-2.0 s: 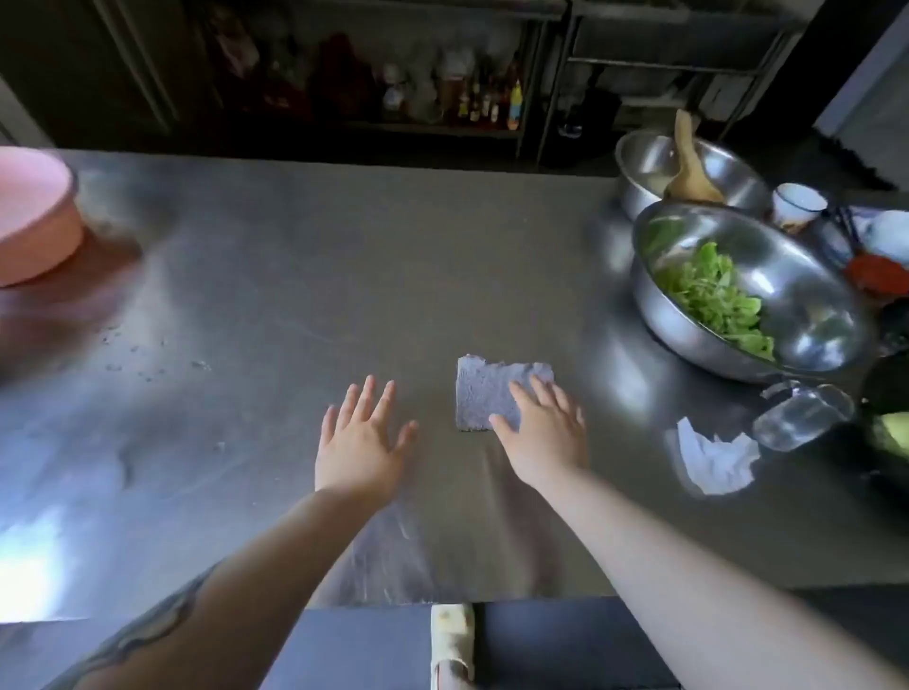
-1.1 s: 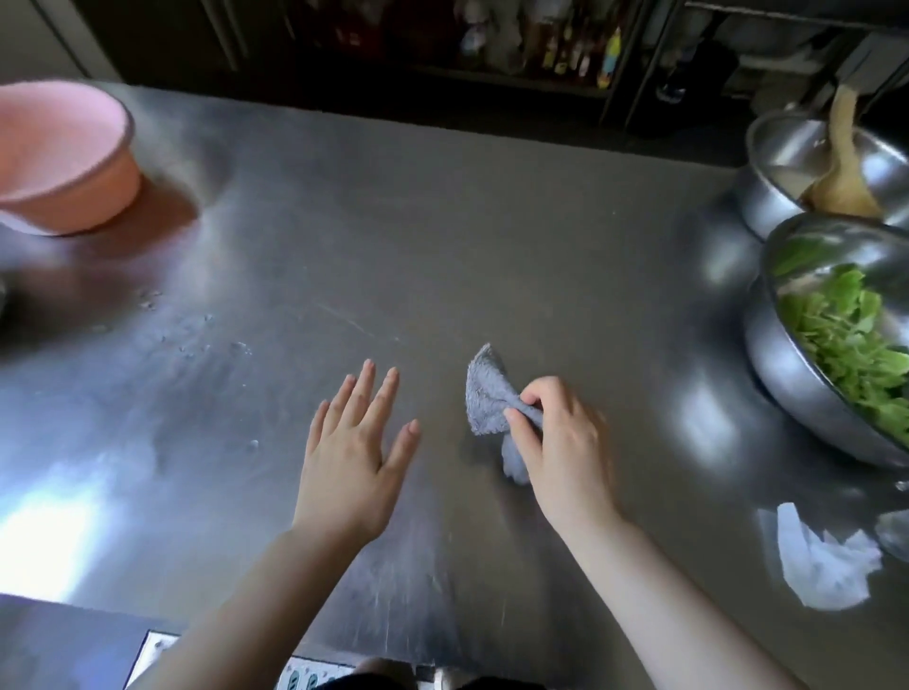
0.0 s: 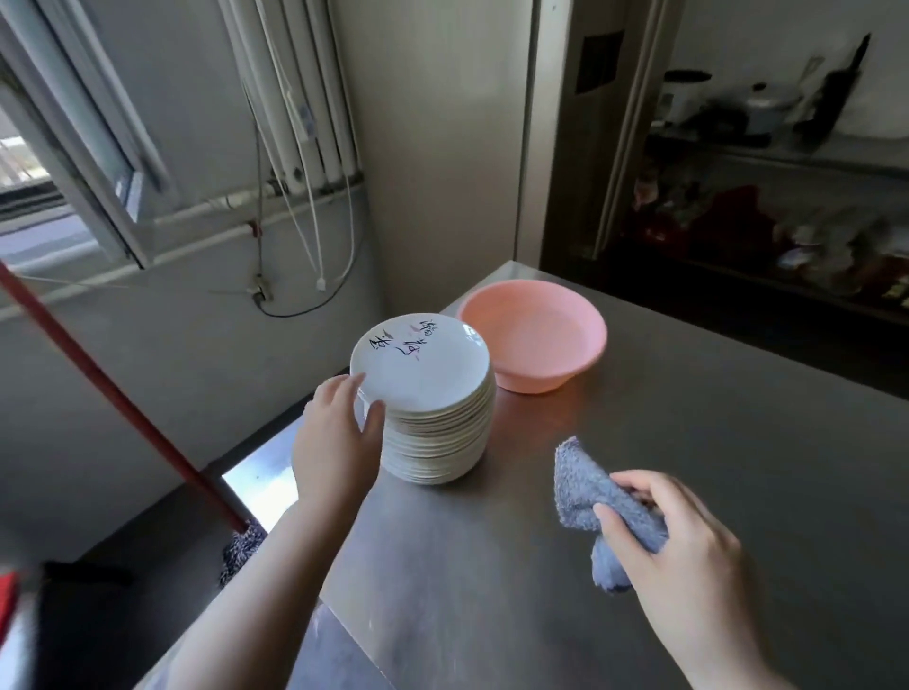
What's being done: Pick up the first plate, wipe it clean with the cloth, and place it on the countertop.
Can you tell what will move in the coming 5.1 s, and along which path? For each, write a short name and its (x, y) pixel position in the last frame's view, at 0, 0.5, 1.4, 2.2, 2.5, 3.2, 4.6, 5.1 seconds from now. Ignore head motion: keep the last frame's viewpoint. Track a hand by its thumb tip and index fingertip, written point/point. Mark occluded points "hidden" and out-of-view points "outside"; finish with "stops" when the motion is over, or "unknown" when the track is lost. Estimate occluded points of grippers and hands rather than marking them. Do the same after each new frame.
grey-blue cloth: (602, 508) (549, 432) (725, 486) outside outside outside (895, 688) outside
white plate with calligraphy: (420, 361) (419, 360) (555, 383) outside outside outside outside outside
left hand: (377, 401)/(362, 373) (367, 377)/(351, 376) (481, 370)/(476, 352) outside outside outside (841, 661)/(854, 658) outside
right hand: (600, 519)/(613, 493) (551, 439)/(557, 420) (734, 487)/(749, 473) outside outside outside outside outside

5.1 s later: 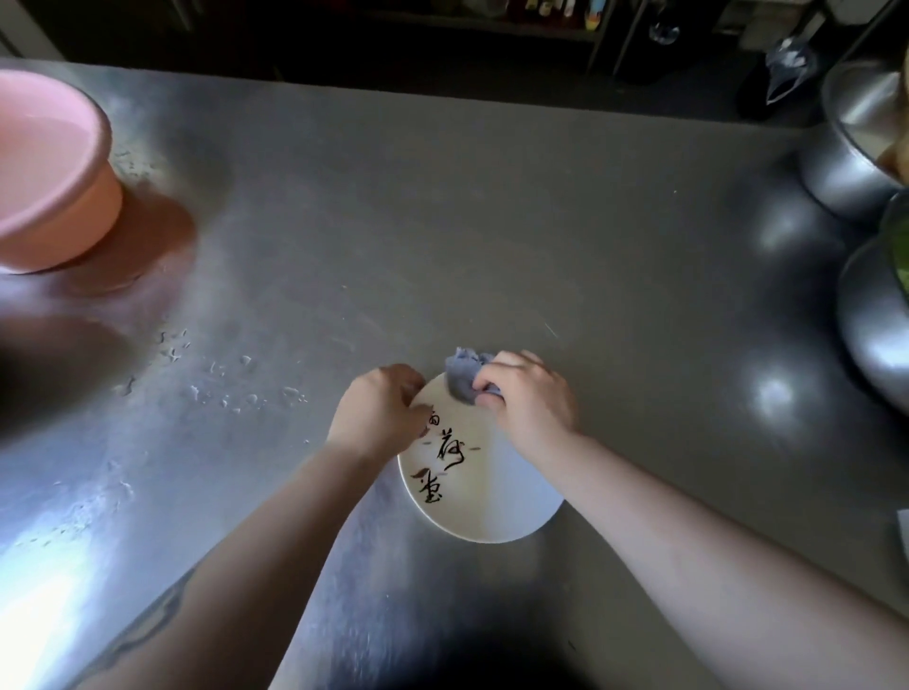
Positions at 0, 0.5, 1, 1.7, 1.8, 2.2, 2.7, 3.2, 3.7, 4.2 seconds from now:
grey-blue cloth: (470, 376) (454, 389) (464, 390) (498, 385) (475, 391) (501, 385) (509, 394) (511, 390) (508, 384) (504, 386)
white plate with calligraphy: (481, 457) (492, 469) (494, 469) (497, 463) (488, 464) (490, 457) (492, 459) (479, 446) (475, 435) (478, 430)
left hand: (416, 414)/(422, 404) (436, 412)/(423, 418) (433, 410)/(415, 423) (411, 449)/(405, 459) (428, 419)/(415, 420) (414, 432)/(401, 444) (414, 434)/(407, 448) (410, 412)/(397, 428) (409, 402)/(395, 415) (413, 401)/(394, 414)
right hand: (475, 394)/(474, 388) (467, 405)/(463, 398) (478, 405)/(477, 401) (516, 399)/(508, 395) (487, 405)/(485, 400) (523, 396)/(509, 394) (524, 406)/(516, 399) (521, 397)/(514, 394) (520, 388)/(509, 387) (515, 389)/(507, 388)

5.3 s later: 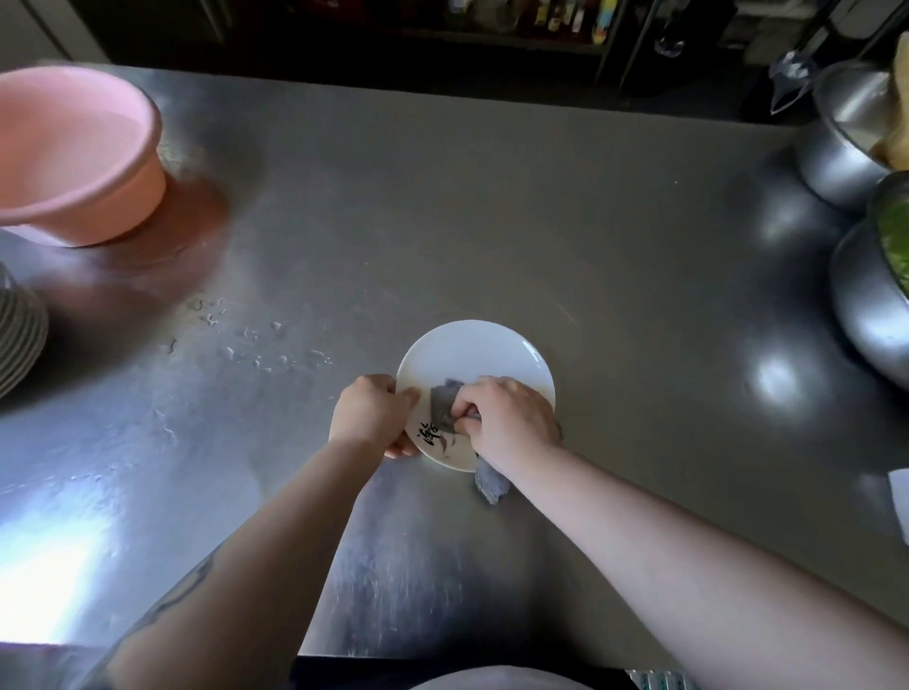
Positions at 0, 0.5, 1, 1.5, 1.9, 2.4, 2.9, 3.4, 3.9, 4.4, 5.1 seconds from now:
grey-blue cloth: (457, 414) (478, 430) (533, 393) (589, 371) (591, 332) outside (467, 65) outside outside (568, 40) outside
white plate with calligraphy: (476, 396) (472, 406) (477, 398) (479, 357) (470, 332) (492, 121) (503, 2) (525, 24) (488, 44) (418, 34) outside
left hand: (406, 397)/(401, 413) (405, 408)/(405, 428) (477, 505)/(478, 441) (471, 391)/(472, 387) (434, 317)/(403, 353) outside/(395, 31) outside outside outside outside outside
right hand: (460, 416)/(453, 415) (480, 433)/(478, 428) (526, 388)/(530, 373) (578, 345)/(597, 328) (571, 303)/(595, 284) (557, 18)/outside (486, 85)/(467, 21) outside outside (554, 51)/outside (519, 0)/outside

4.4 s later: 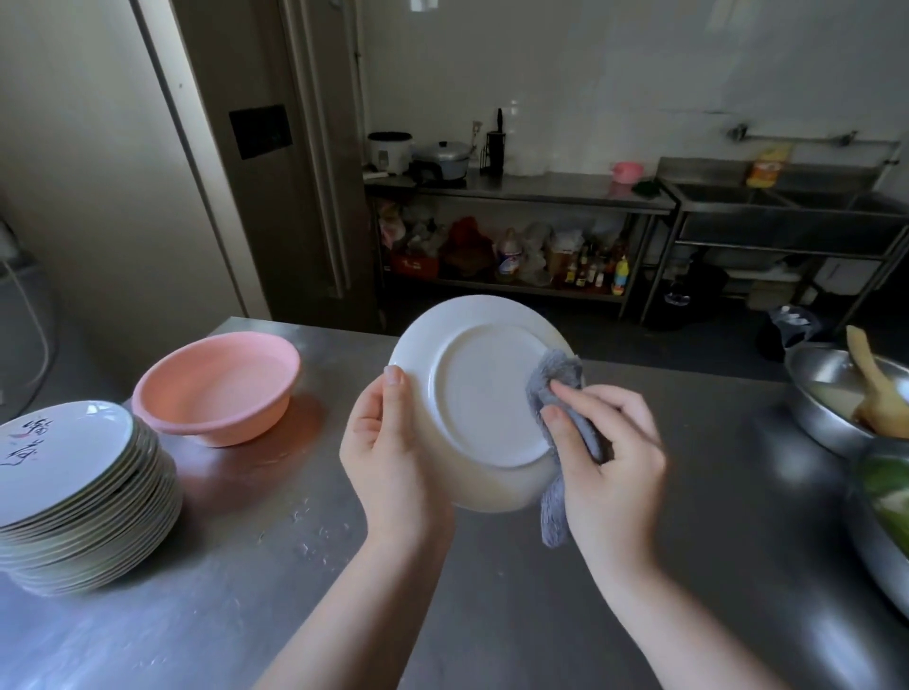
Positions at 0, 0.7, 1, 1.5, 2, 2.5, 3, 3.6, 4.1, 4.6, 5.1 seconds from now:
grey-blue cloth: (561, 405) (541, 380) (590, 353) (502, 369) (494, 331) (551, 317) (586, 385) (480, 398) (564, 312) (495, 329) (577, 412)
white plate with calligraphy: (486, 403) (492, 343) (481, 358) (494, 389) (515, 425) (500, 416) (476, 379) (502, 357) (507, 378) (534, 426) (473, 375)
left hand: (393, 370)/(418, 367) (398, 337)/(424, 335) (389, 352)/(411, 343) (407, 363)/(431, 361) (446, 366)/(473, 364) (423, 359)/(452, 358) (380, 358)/(420, 356) (411, 360)/(445, 358) (420, 367)/(445, 377) (444, 369)/(471, 386) (372, 366)/(410, 357)
right hand: (554, 408)/(557, 383) (534, 395)/(534, 378) (586, 341)/(583, 319) (507, 388)/(495, 369) (496, 324)/(480, 304) (533, 299)/(520, 279) (580, 379)/(577, 357) (490, 407)/(470, 393) (557, 332)/(547, 304) (489, 345)/(476, 327) (568, 402)/(565, 383)

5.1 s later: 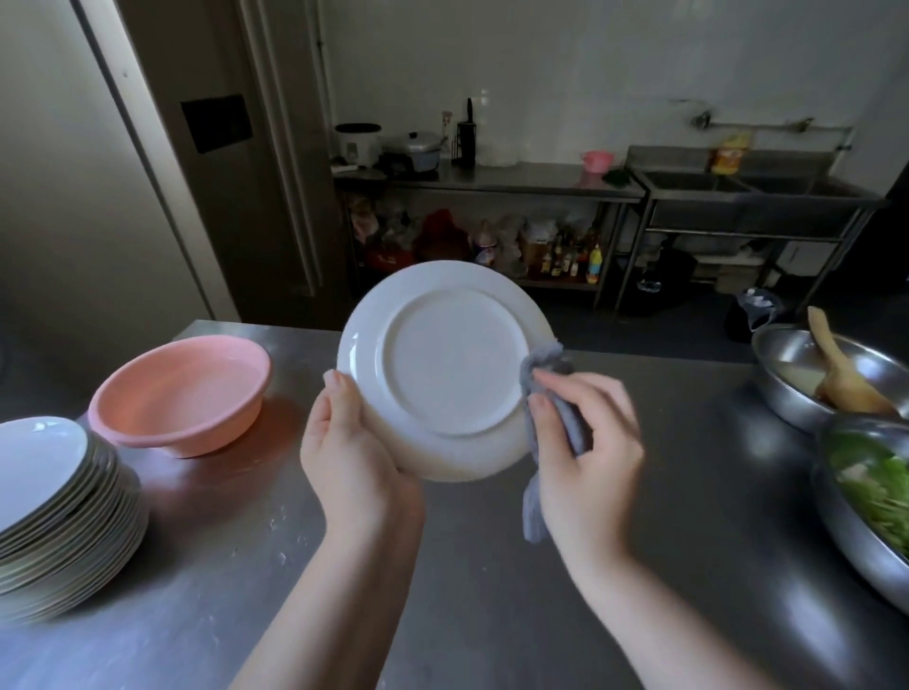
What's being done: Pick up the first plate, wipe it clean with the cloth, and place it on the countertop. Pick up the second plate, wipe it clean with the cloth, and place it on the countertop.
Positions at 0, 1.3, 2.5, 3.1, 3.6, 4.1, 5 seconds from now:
grey-blue cloth: (551, 405) (589, 547) (221, 554) (70, 515) (55, 511) (159, 470) (541, 669)
white plate with calligraphy: (449, 370) (492, 470) stops
white plate with calligraphy: (20, 472) (20, 472) (20, 472) (25, 489) (6, 487) (130, 453) (501, 666)
left hand: (339, 368)/(377, 357) (499, 506)/(500, 497) outside outside outside outside (437, 679)/(431, 647)
right hand: (542, 396)/(538, 377) (586, 526)/(584, 508) (215, 561)/(197, 543) (70, 520)/(48, 499) (55, 511)/(33, 493) (157, 458)/(146, 436) outside/(532, 661)

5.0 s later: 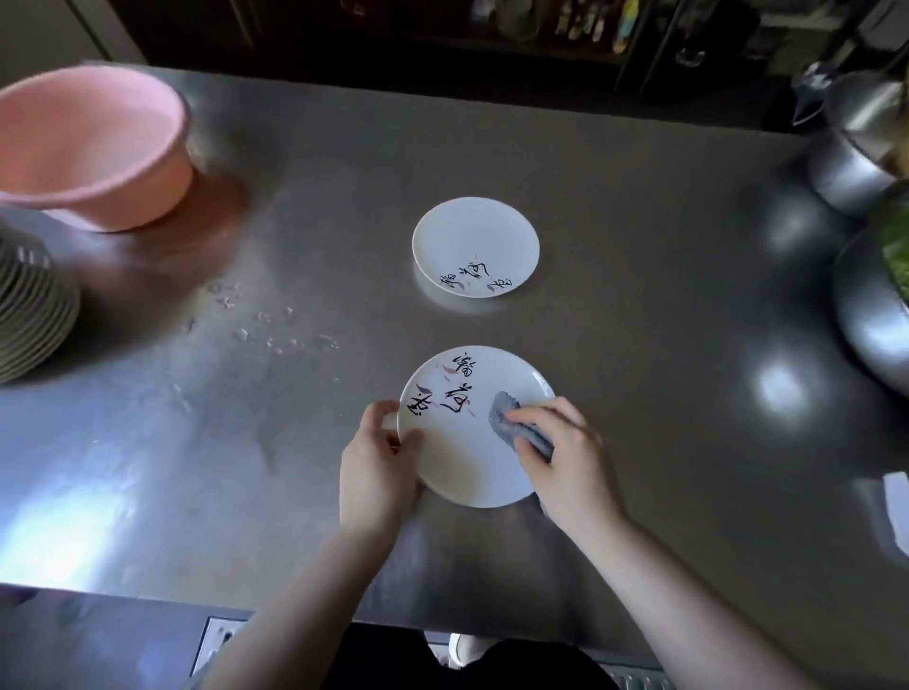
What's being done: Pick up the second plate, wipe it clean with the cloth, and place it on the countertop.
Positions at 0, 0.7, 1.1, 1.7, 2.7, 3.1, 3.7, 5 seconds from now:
grey-blue cloth: (516, 424) (492, 422) (438, 358) (480, 360) (471, 365) (469, 365) (483, 359) (470, 359)
white plate with calligraphy: (477, 425) (475, 426) (475, 423) (473, 419) (476, 416) (477, 416) (472, 412) (483, 406)
left hand: (413, 433)/(407, 408) (402, 416)/(401, 396) (417, 367)/(417, 372) (407, 398)/(403, 388) (430, 368)/(412, 378) (431, 379)/(410, 384) (409, 397)/(397, 401) (424, 371)/(411, 386)
right hand: (525, 440)/(508, 418) (500, 432)/(484, 426) (463, 374)/(442, 370) (488, 370)/(480, 367) (475, 376)/(464, 367) (468, 378)/(465, 371) (488, 371)/(477, 367) (473, 373)/(465, 366)

